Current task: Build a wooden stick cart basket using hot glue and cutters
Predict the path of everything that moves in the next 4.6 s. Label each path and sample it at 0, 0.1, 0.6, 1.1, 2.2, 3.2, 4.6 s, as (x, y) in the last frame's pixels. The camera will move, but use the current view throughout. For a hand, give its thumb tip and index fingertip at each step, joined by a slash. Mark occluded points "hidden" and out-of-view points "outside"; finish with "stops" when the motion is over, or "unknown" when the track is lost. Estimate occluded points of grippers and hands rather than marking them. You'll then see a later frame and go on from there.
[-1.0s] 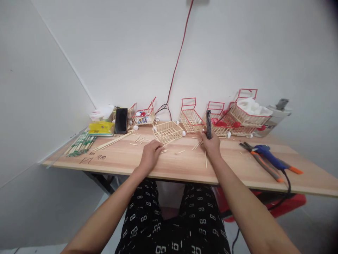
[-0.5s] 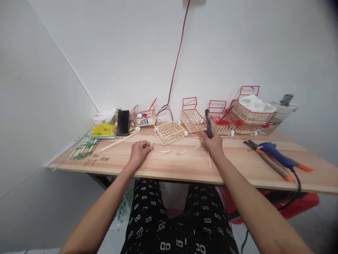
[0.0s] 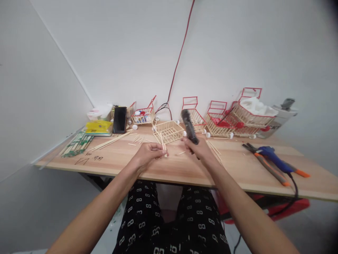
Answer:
black cutters: (189, 127) (178, 135) (182, 135) (166, 133) (174, 134) (196, 159) (202, 154)
pair of short wooden sticks: (163, 145) (168, 148) (177, 150) (166, 150) (168, 154) (180, 145) (191, 143)
left hand: (169, 153)/(164, 153) (175, 156)/(170, 156) (181, 156)/(178, 157) (169, 152)/(167, 156) (170, 163)/(169, 163) (182, 153)/(181, 156) (191, 149)/(190, 153)
right hand: (183, 140)/(185, 144) (175, 147)/(179, 150) (175, 148)/(179, 151) (166, 147)/(170, 149) (166, 149)/(171, 154) (199, 164)/(198, 172) (204, 157)/(208, 169)

